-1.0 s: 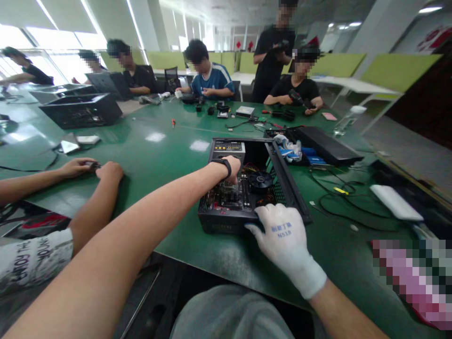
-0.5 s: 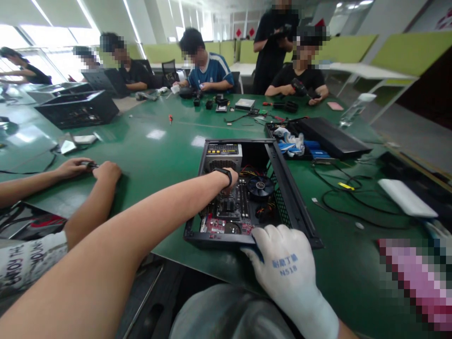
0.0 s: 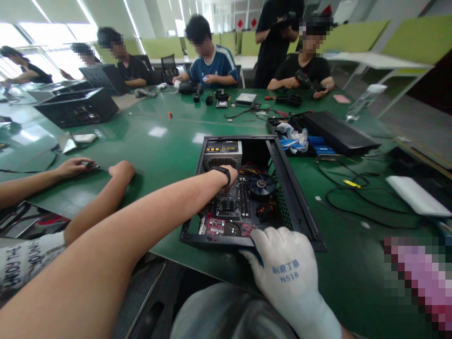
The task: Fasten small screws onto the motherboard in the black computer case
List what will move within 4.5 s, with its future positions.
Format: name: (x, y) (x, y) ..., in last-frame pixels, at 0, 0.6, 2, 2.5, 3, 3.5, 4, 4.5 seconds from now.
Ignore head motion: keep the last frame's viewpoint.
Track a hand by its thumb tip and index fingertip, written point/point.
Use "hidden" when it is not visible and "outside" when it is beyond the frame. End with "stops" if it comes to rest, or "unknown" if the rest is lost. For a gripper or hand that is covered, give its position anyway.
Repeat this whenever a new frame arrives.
black open computer case: (249, 194) (248, 194) (247, 175) (240, 131) (242, 139) (241, 178) (245, 192) (245, 192)
small screw: hidden hidden hidden (224, 162) (211, 159) hidden hidden hidden
left hand: (224, 198)/(229, 182) (225, 196)/(229, 182) (240, 166)/(237, 160) (223, 169)/(222, 160) (209, 164)/(207, 155) (229, 182)/(229, 172) (223, 195)/(226, 183) (221, 196)/(225, 182)
right hand: (247, 248)/(256, 243) (247, 248)/(255, 242) (247, 208)/(256, 202) (241, 143)/(247, 134) (238, 155)/(246, 146) (243, 219)/(251, 211) (244, 248)/(250, 241) (242, 248)/(249, 239)

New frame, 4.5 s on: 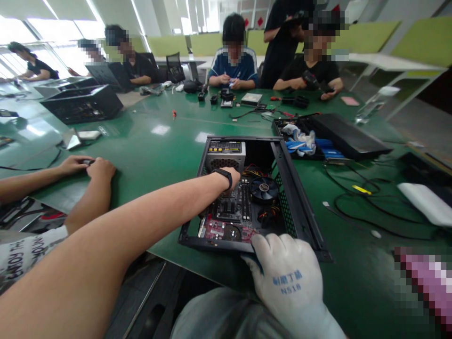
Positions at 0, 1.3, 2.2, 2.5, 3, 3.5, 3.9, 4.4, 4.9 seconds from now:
black open computer case: (251, 196) (251, 196) (247, 197) (247, 197) (250, 178) (248, 134) (250, 142) (253, 186) (254, 198)
left hand: (225, 198)/(230, 184) (225, 197)/(230, 184) (225, 196)/(230, 184) (225, 196)/(230, 185) (242, 173)/(238, 167) (219, 161)/(215, 157) (213, 155)/(209, 151) (235, 184)/(234, 171) (226, 197)/(233, 185)
right hand: (248, 255)/(255, 246) (248, 255)/(255, 248) (248, 254)/(256, 250) (247, 256)/(256, 248) (253, 217)/(261, 212) (249, 145)/(255, 137) (247, 158)/(256, 150) (254, 229)/(262, 222) (257, 257)/(263, 251)

